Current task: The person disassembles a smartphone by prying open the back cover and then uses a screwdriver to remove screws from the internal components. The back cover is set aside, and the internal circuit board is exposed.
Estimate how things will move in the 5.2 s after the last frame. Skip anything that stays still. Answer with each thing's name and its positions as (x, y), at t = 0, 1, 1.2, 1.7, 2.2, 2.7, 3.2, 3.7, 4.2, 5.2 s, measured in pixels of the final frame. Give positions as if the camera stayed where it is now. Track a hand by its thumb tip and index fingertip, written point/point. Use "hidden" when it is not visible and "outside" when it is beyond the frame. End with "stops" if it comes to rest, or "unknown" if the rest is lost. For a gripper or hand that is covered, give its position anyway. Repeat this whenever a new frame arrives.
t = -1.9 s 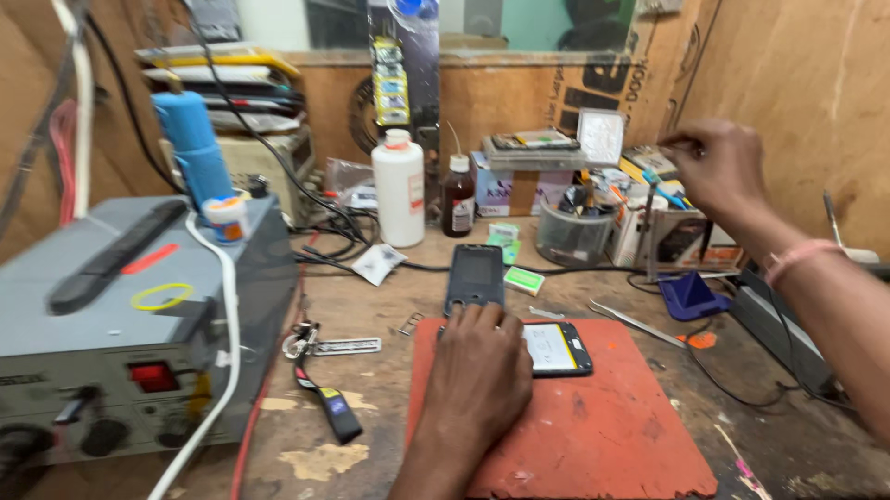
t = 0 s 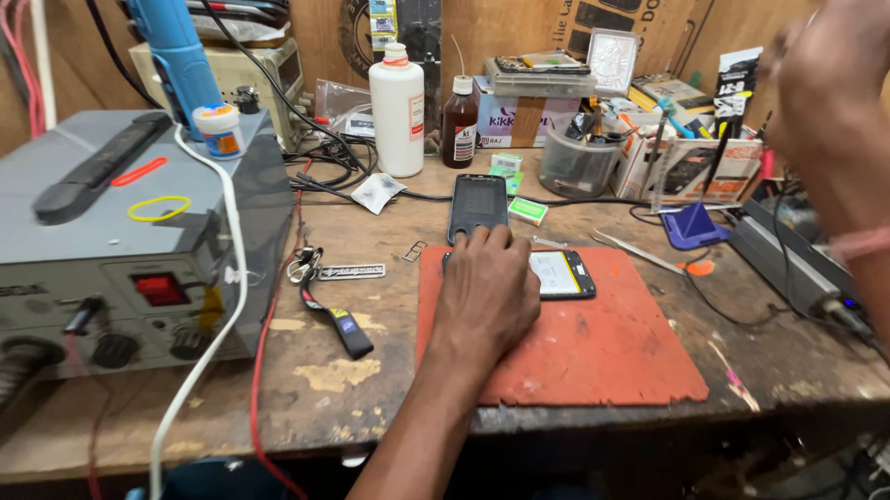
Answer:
small precision screwdriver: hidden (633, 215) (601, 218) (592, 219) (564, 224) (531, 233) (526, 233) (514, 242) stops
left hand: (525, 270)/(518, 260) (519, 298)/(513, 254) (505, 296)/(499, 239) (478, 261)/(466, 238) (496, 305)/(495, 230) (474, 255)/(482, 231) (473, 262)/(481, 236) (475, 261)/(485, 240) (478, 265)/(486, 242) (481, 256)/(488, 235)

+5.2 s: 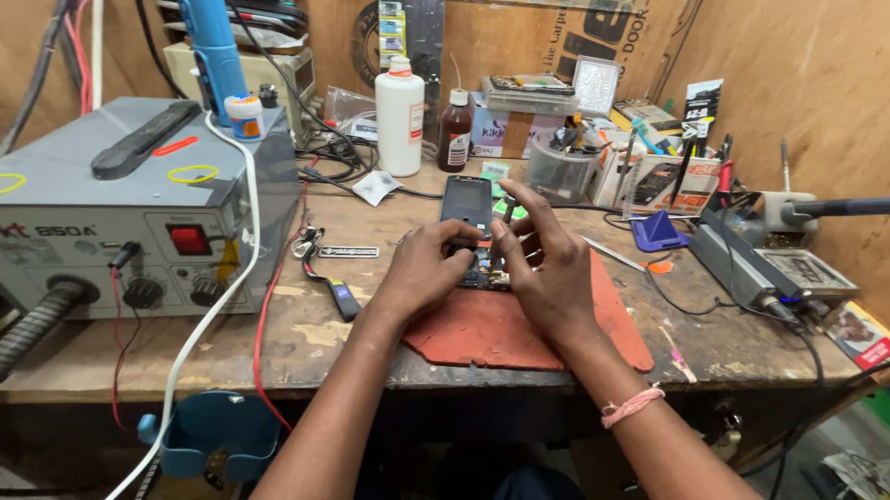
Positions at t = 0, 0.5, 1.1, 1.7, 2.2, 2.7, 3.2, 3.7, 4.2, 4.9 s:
left hand: (468, 251)/(476, 234) (463, 253)/(474, 235) (459, 257)/(475, 240) (460, 258)/(467, 240) (457, 262)/(470, 242) (460, 262)/(470, 243) (461, 260)/(474, 241) (460, 258)/(470, 240) (459, 260)/(473, 240) (415, 228)/(408, 245)
right hand: (496, 227)/(505, 180) (497, 227)/(504, 179) (485, 241)/(504, 181) (473, 249)/(485, 187) (491, 240)/(503, 181) (479, 245)/(497, 190) (491, 241)/(505, 185) (477, 246)/(493, 188) stops

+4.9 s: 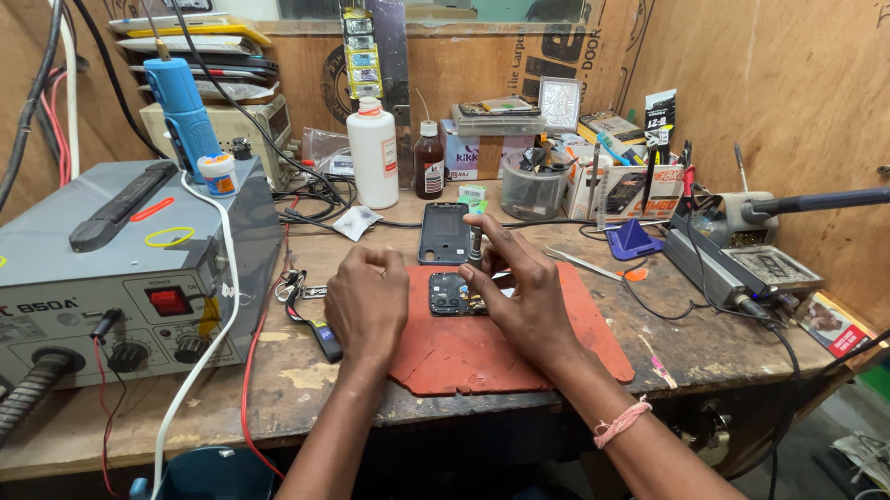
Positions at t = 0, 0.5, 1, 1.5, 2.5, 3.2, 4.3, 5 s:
left hand: (398, 258)/(394, 274) (398, 271)/(390, 288) (427, 274)/(426, 270) (424, 278)/(432, 272) stops

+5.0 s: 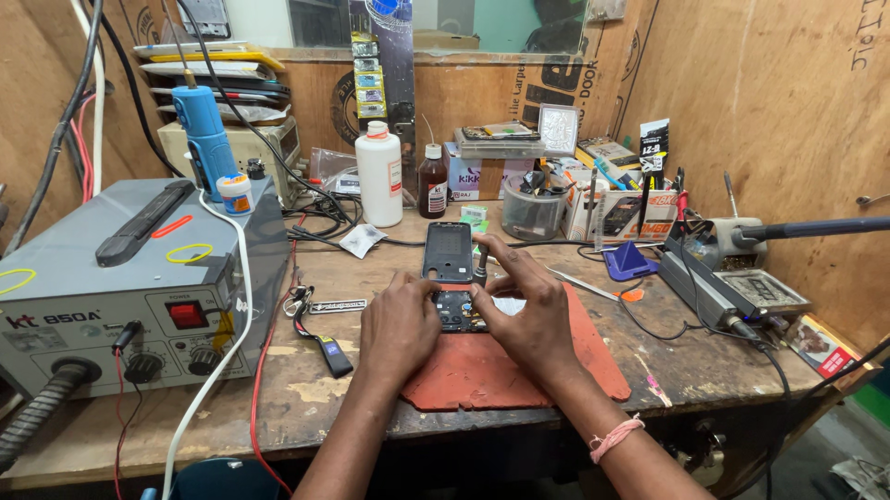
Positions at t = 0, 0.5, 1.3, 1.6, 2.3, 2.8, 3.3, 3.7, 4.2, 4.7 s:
left hand: (425, 298)/(435, 290) (423, 294)/(429, 290) (416, 291)/(416, 292) (422, 293)/(425, 291) stops
right hand: (477, 290)/(476, 232) (471, 290)/(476, 232) (478, 282)/(480, 231) (493, 279)/(484, 226) (500, 278)/(483, 227) (483, 279)/(482, 230) (480, 285)/(481, 230) (463, 294)/(478, 231) (473, 290)/(480, 231) (480, 291)/(481, 227)

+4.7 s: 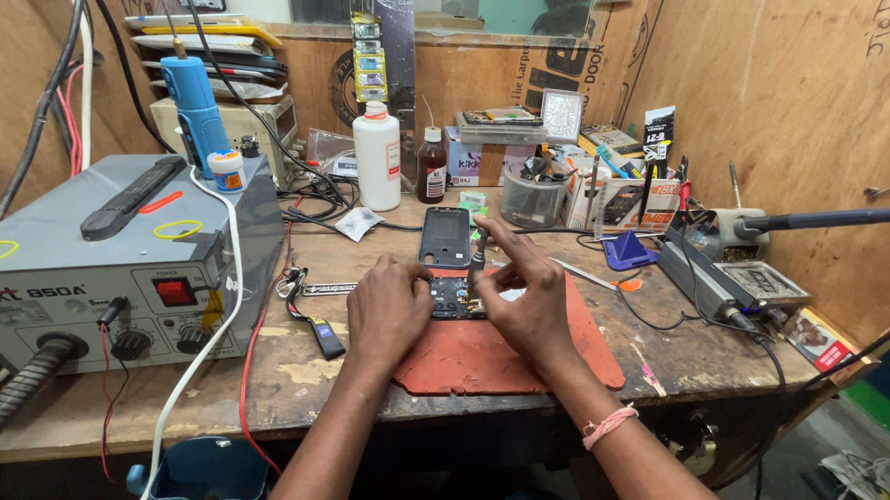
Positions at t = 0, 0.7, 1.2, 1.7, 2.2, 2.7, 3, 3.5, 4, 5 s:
small precision screwdriver: (478, 261) (479, 262) (479, 262) (484, 261) (501, 253) (511, 244) (509, 245) (507, 247) (492, 248) (478, 258)
left hand: (419, 281)/(424, 276) (419, 281)/(425, 278) (418, 281)/(425, 277) (417, 279)/(423, 274) (464, 299)/(458, 284) (419, 267)/(411, 266) (397, 279)/(399, 273) (420, 283)/(439, 257) (428, 284)/(434, 258) (434, 285)/(438, 264)
right hand: (477, 277)/(479, 212) (479, 278)/(478, 214) (490, 275)/(482, 213) (472, 274)/(490, 212) (495, 255)/(518, 213) (503, 248)/(531, 205) (500, 250)/(527, 208) (500, 251)/(525, 208) (484, 257)/(502, 205) (467, 267)/(482, 211)

